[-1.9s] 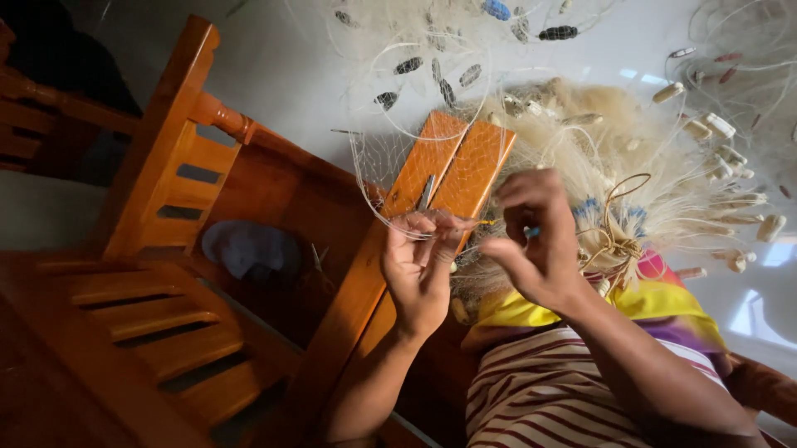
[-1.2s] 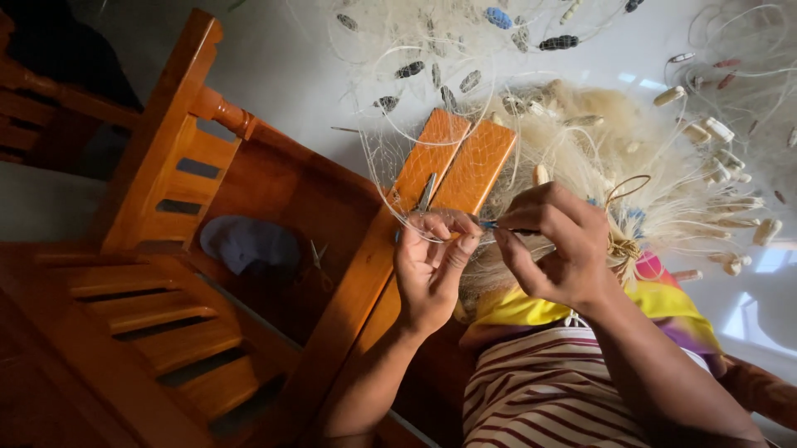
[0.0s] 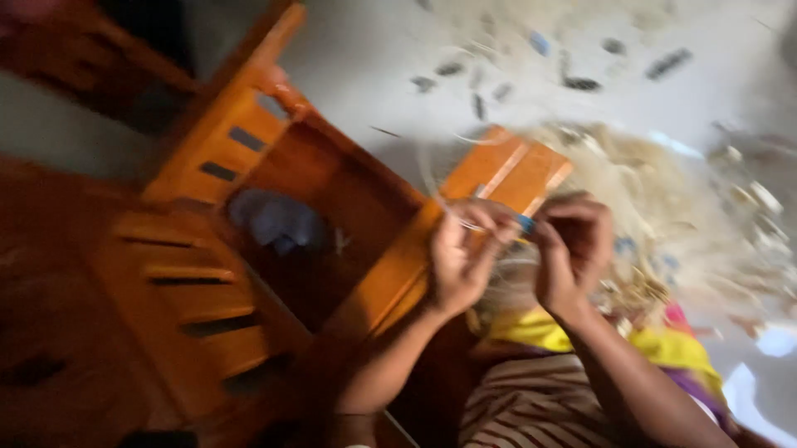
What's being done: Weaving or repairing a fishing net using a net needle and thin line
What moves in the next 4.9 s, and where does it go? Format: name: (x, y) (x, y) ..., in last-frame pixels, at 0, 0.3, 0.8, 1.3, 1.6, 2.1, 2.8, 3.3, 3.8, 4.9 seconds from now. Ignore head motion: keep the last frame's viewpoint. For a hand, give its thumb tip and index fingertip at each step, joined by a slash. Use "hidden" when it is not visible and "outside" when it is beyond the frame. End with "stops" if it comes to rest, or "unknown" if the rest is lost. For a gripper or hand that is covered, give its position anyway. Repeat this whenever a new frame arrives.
blue netting needle: (523, 224) (518, 224) (516, 235) (519, 292) (515, 276) (582, 258) (570, 301) (606, 301) (609, 291) hidden
clear fishing net with edge line and dark weights: (458, 156) (465, 159) (468, 164) (484, 169) (483, 170) (484, 177) (495, 174) (500, 182) (515, 177) (491, 169)
left hand: (513, 233)/(494, 235) (508, 228)/(484, 230) (501, 231)/(490, 239) (525, 248)/(494, 245) (526, 246)/(495, 249) (519, 244)/(497, 251) (521, 255)/(510, 249) (533, 267)/(527, 252) (532, 252)/(541, 248) (514, 254)/(504, 244)
right hand: (537, 224)/(550, 217) (531, 223)/(542, 216) (510, 260)/(537, 257) (519, 301)/(549, 267) (522, 272)/(549, 221) (611, 267)/(615, 261) (542, 282)/(542, 253) (570, 271)/(564, 265) (561, 269)/(560, 260) (442, 431)/(438, 422)

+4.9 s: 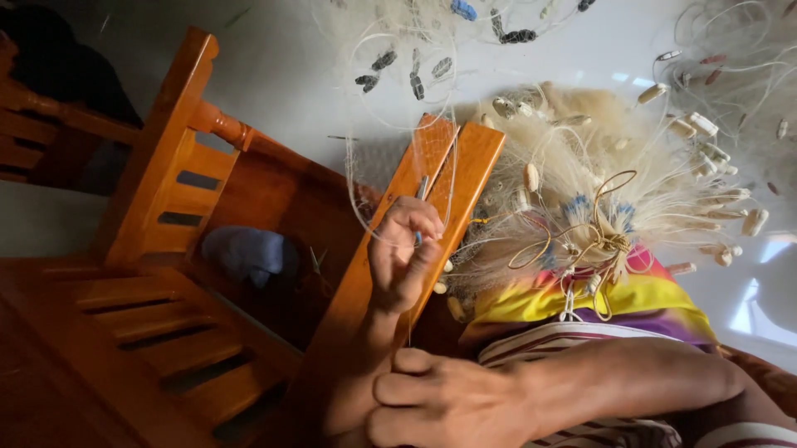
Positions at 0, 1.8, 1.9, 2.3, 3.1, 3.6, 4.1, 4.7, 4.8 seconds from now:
blue netting needle: hidden hidden hidden (494, 275) (502, 292) (535, 202) (553, 207) (568, 183) (560, 189)
clear fishing net with edge line and dark weights: (396, 168) (421, 171) (423, 172) (419, 170) (435, 170) (412, 174) stops
left hand: (438, 247)/(430, 237) (431, 242)/(434, 244) (434, 237)/(444, 231) (435, 225)/(440, 220) (447, 226)/(457, 237) (427, 228)/(431, 241) (428, 228)/(440, 238) (426, 234)/(429, 236) (436, 237)/(436, 238)
right hand: (398, 442)/(393, 434) (575, 291)/(563, 295) (501, 249)/(510, 208) (498, 256)/(493, 239) (499, 296)/(484, 270) (488, 208)/(484, 201) (505, 207)/(504, 201) (551, 192)/(535, 169) (575, 209)/(551, 176)

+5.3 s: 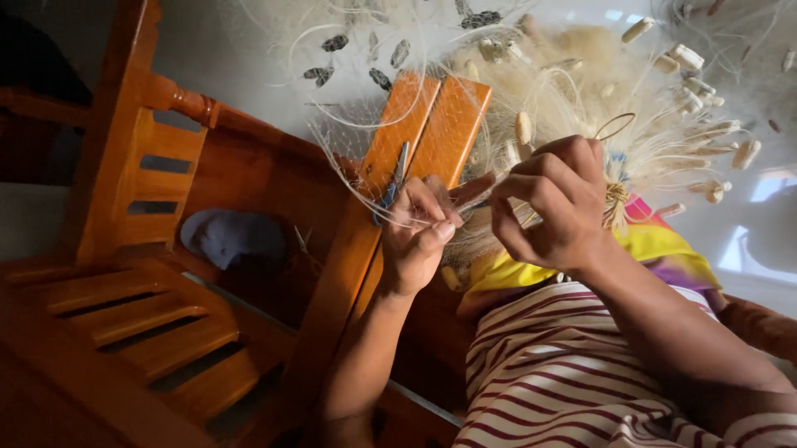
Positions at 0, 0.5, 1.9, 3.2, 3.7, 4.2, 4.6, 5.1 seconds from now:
blue netting needle: (503, 183) (464, 221) (424, 224) (539, 230) (532, 255) (545, 284) (532, 283) (544, 281)
clear fishing net with edge line and dark weights: (380, 149) (399, 143) (373, 141) (392, 143) (389, 146) (387, 144) (384, 144) (380, 143)
left hand: (454, 228)/(435, 218) (472, 227)/(460, 218) (414, 204)/(415, 221) (447, 226)/(426, 220) (449, 220)/(421, 216) (454, 227)/(430, 222) (442, 230)/(421, 221) (432, 209)/(406, 211)
right hand: (489, 192)/(495, 192) (476, 224)/(459, 212) (449, 217)/(441, 210) (488, 225)/(484, 215) (476, 254)/(466, 239) (494, 280)/(480, 263) (505, 269)/(481, 243) (501, 273)/(477, 253)

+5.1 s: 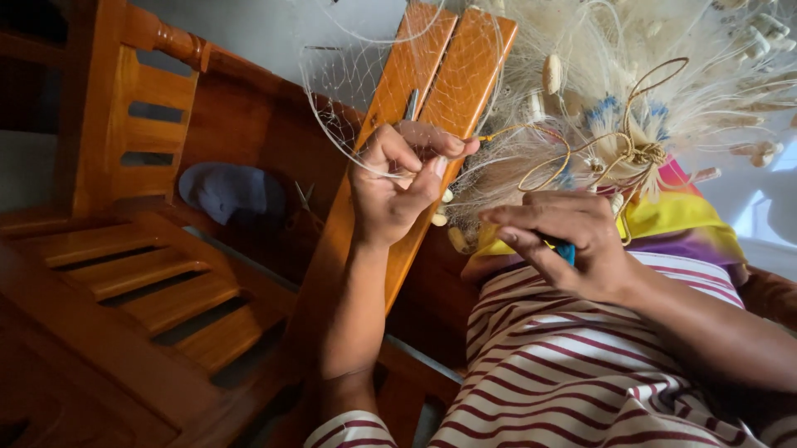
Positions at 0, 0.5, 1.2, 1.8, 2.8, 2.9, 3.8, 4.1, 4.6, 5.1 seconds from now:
blue netting needle: (562, 250) (517, 222) (471, 153) (471, 162) (542, 205) (547, 213) (558, 141) (573, 129) (573, 134) (572, 125)
clear fishing net with edge line and dark weights: (386, 90) (384, 90) (395, 86) (388, 94) (381, 86) (380, 86) (399, 87) (395, 75) (398, 87) (401, 86)
left hand: (442, 168)/(413, 170) (439, 179)/(401, 162) (425, 153)/(428, 162) (450, 172)/(445, 176) (437, 163)/(402, 158) (434, 161)/(401, 157) (439, 162)/(416, 162) (437, 159)/(416, 156) (462, 170)/(432, 166) (440, 171)/(428, 157)
right hand: (514, 240)/(489, 218) (498, 264)/(469, 212) (468, 146)/(469, 150) (464, 169)/(464, 145) (509, 186)/(494, 172) (508, 193)/(489, 177) (516, 156)/(496, 144) (522, 131)/(516, 126) (520, 134)/(516, 132) (524, 121)/(515, 118)

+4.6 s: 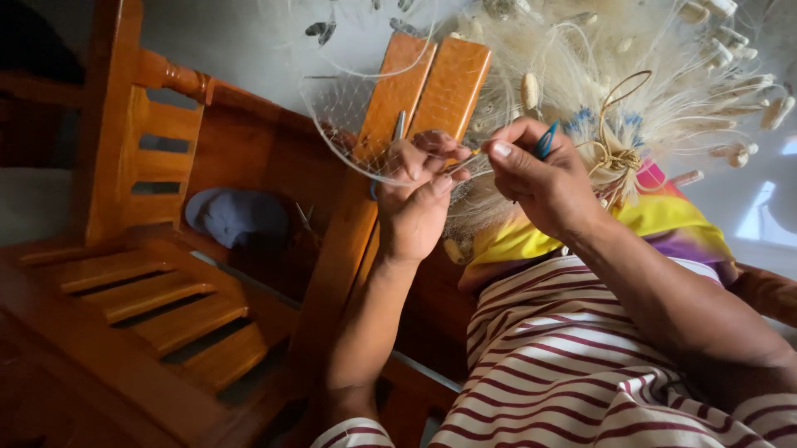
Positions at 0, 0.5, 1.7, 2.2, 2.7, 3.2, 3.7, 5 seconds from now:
blue netting needle: (544, 144) (542, 136) (469, 229) (469, 201) (472, 159) (567, 1) (511, 32) (451, 95)
clear fishing net with edge line and dark weights: (380, 109) (383, 108) (396, 108) (396, 101) (392, 104) (348, 112) (349, 103) (314, 87)
left hand: (442, 182)/(414, 180) (421, 184)/(411, 171) (406, 174)/(409, 160) (401, 167)/(415, 162) (404, 170)/(408, 168) (384, 188)/(367, 179) (402, 165)/(371, 156) (341, 151)/(350, 125)
right hand: (496, 147)/(492, 145) (498, 135)/(490, 132) (469, 217)/(452, 204) (470, 193)/(463, 173) (472, 140)/(462, 126) outside (499, 71)/(487, 58) (396, 125)/(406, 113)

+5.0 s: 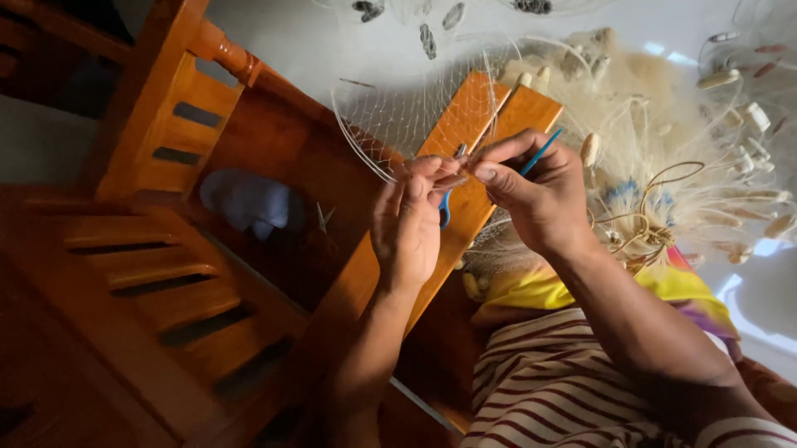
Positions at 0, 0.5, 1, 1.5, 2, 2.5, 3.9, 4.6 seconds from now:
blue netting needle: (538, 154) (541, 159) (538, 165) (548, 164) (557, 176) (572, 160) (500, 242) (489, 220)
clear fishing net with edge line and dark weights: (411, 118) (409, 119) (420, 121) (423, 126) (435, 131) (433, 133) (457, 132) (459, 133)
left hand: (423, 183)/(436, 161) (415, 186)/(424, 171) (414, 183)/(422, 171) (427, 192)/(440, 183) (431, 206)/(436, 200) (451, 214)/(454, 206) (451, 226)/(439, 220) (467, 222)/(444, 224)
right hand: (477, 169)/(488, 160) (479, 172)/(505, 160) (474, 180)/(504, 169) (483, 179)/(516, 164) (486, 191)/(523, 147) (565, 167)/(549, 151) (494, 248)/(502, 230) (498, 221)/(500, 217)

